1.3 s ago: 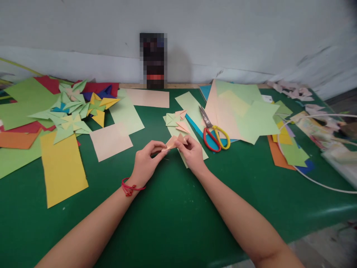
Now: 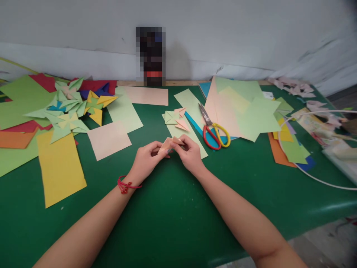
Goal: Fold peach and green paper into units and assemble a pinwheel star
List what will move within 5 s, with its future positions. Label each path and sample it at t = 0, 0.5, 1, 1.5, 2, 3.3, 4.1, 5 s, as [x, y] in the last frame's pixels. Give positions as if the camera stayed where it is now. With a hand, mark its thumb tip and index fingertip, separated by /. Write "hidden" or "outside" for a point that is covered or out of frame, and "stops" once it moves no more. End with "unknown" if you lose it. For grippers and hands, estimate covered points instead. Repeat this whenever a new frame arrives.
left hand: [170, 150]/[168, 150] [168, 148]/[170, 151] [167, 146]/[172, 150] [169, 150]/[167, 155] [168, 151]/[168, 153] [166, 148]/[166, 136] [167, 148]/[171, 152] [170, 152]/[168, 159]
right hand: [173, 143]/[179, 148] [172, 143]/[180, 149] [173, 142]/[179, 148] [172, 145]/[179, 151] [169, 147]/[177, 150] [175, 141]/[184, 147] [170, 145]/[174, 149] [171, 147]/[173, 152]

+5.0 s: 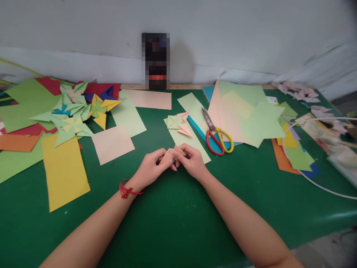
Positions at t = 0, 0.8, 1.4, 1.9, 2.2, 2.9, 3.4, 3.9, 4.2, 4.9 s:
folded peach paper unit: [171, 155] [168, 156] [169, 147] [171, 154] [180, 146] [200, 137] [194, 149] [188, 155] [183, 153] [184, 154]
green and peach pinwheel star: [177, 123] [177, 123] [177, 123] [177, 123] [177, 123] [175, 118] [155, 143] [160, 150] stops
left hand: [173, 158]/[171, 165] [165, 151]/[169, 161] [167, 150]/[168, 154] [172, 156]/[168, 164] [164, 149]/[167, 149] [176, 123]/[172, 120] [156, 149]/[157, 151] [160, 156]/[164, 156] [158, 154]/[163, 153] [160, 155]/[166, 153]
right hand: [175, 153]/[176, 158] [174, 155]/[173, 155] [177, 152]/[171, 147] [175, 152]/[174, 153] [183, 143]/[182, 146] [200, 139]/[195, 141] [195, 147]/[186, 139] [187, 153]/[180, 151] [184, 154]/[178, 153] [182, 155]/[181, 156]

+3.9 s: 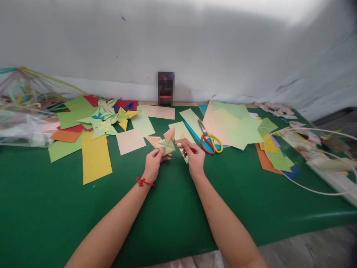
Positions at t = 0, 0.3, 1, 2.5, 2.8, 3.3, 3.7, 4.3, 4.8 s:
folded peach paper unit: [186, 147] [183, 146] [183, 147] [182, 150] [182, 150] [181, 150] [181, 149] [181, 150] [181, 153]
right hand: [185, 144]/[180, 145] [183, 146]/[179, 147] [182, 147]/[181, 149] [177, 150]/[178, 151] [178, 150]/[179, 152] [179, 149]/[178, 152] [180, 149]/[178, 153] [180, 149]/[179, 146] [179, 151]/[178, 148]

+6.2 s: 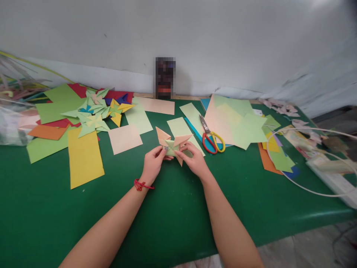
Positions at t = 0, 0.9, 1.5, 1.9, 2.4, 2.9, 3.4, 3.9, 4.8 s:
folded peach paper unit: [180, 157] [179, 159] [185, 154] [180, 148] [177, 160] [176, 159] [176, 158] [178, 155] [177, 154]
right hand: [178, 152]/[180, 154] [179, 153]/[180, 154] [189, 146]/[187, 145] [183, 154]/[176, 157] [179, 159]/[177, 154] [177, 168]/[172, 152] [176, 167]/[175, 164] [177, 151]/[178, 153] [176, 151]/[176, 153]

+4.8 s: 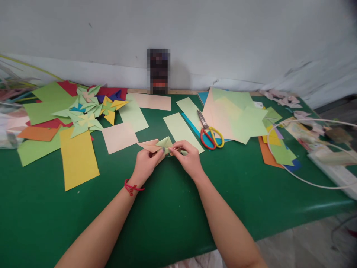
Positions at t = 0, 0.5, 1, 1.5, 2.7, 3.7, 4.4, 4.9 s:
left hand: [163, 150]/[162, 149] [162, 149]/[162, 153] [162, 150]/[163, 156] [161, 148]/[160, 154] [162, 148]/[162, 154] [162, 148]/[162, 154] [162, 149]/[162, 152] [159, 149]/[161, 149]

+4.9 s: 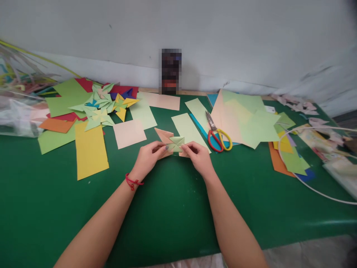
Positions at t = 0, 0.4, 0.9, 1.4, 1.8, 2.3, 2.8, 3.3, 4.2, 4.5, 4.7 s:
folded peach paper unit: [184, 153] [203, 141] stops
green and peach pinwheel star: [175, 144] [193, 133] stops
peach paper square: [129, 133] [130, 132] [129, 130] [159, 139] [163, 141] [160, 134] [180, 146] [174, 154] [172, 150] [171, 153] [170, 153]
left hand: [167, 147]/[168, 147] [146, 140]/[140, 130] [131, 139]/[134, 128] [158, 140]/[158, 130] [157, 139]/[160, 134] [148, 136]/[148, 131] [170, 149]/[168, 153] [169, 149]/[168, 142] [166, 147]/[165, 149] [167, 149]/[165, 154] [167, 147]/[166, 153]
right hand: [184, 146]/[183, 151] [207, 137]/[209, 133] [205, 139]/[203, 134] [174, 151]/[174, 135] [184, 143]/[180, 133] [188, 142]/[186, 144] [175, 157]/[171, 143] [175, 154]/[170, 143] [181, 148]/[188, 130] [178, 153]/[179, 145] [176, 154]/[177, 155]

